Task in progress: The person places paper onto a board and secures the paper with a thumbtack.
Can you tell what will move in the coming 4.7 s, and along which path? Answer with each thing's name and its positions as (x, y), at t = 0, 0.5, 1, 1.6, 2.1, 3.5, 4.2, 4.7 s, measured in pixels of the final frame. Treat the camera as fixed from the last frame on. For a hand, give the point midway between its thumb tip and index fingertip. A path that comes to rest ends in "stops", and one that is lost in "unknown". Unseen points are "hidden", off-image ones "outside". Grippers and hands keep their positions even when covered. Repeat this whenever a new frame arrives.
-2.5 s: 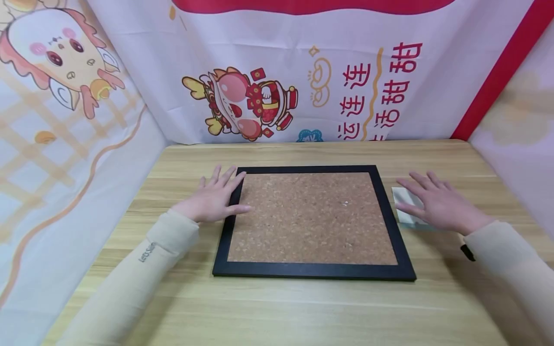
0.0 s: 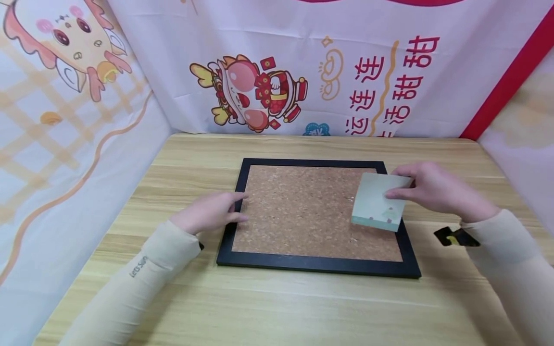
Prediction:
pale green note paper: (379, 201) (342, 217) (327, 223) (323, 226) (325, 224) (321, 215) stops
left hand: (247, 207) (300, 217) (312, 223) (315, 220) (315, 210) (302, 208) (306, 216) (303, 213)
right hand: (382, 194) (343, 210) (327, 215) (322, 216) (326, 206) (323, 198) stops

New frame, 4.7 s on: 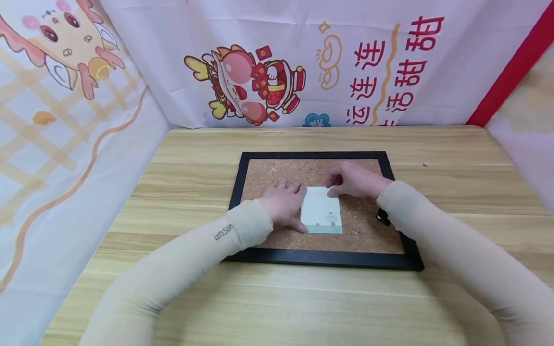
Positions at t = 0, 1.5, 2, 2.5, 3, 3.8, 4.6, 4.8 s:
small metal thumbtack: (425, 164) (421, 165) (422, 166) (408, 159) (377, 175) (341, 209) hidden hidden
right hand: (323, 192) (418, 163) (418, 166) (404, 163) (375, 178) (339, 209) (325, 251) (324, 256)

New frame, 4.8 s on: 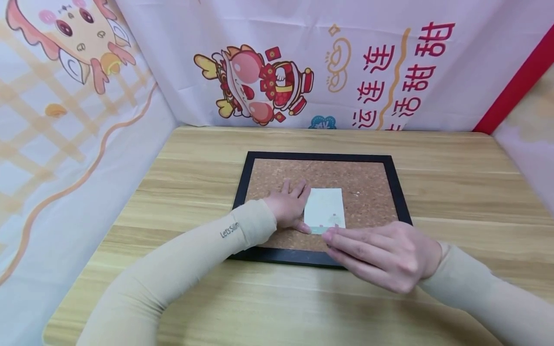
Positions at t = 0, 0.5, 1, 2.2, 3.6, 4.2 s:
right hand: (332, 257) (327, 226) (325, 194) (315, 198) stops

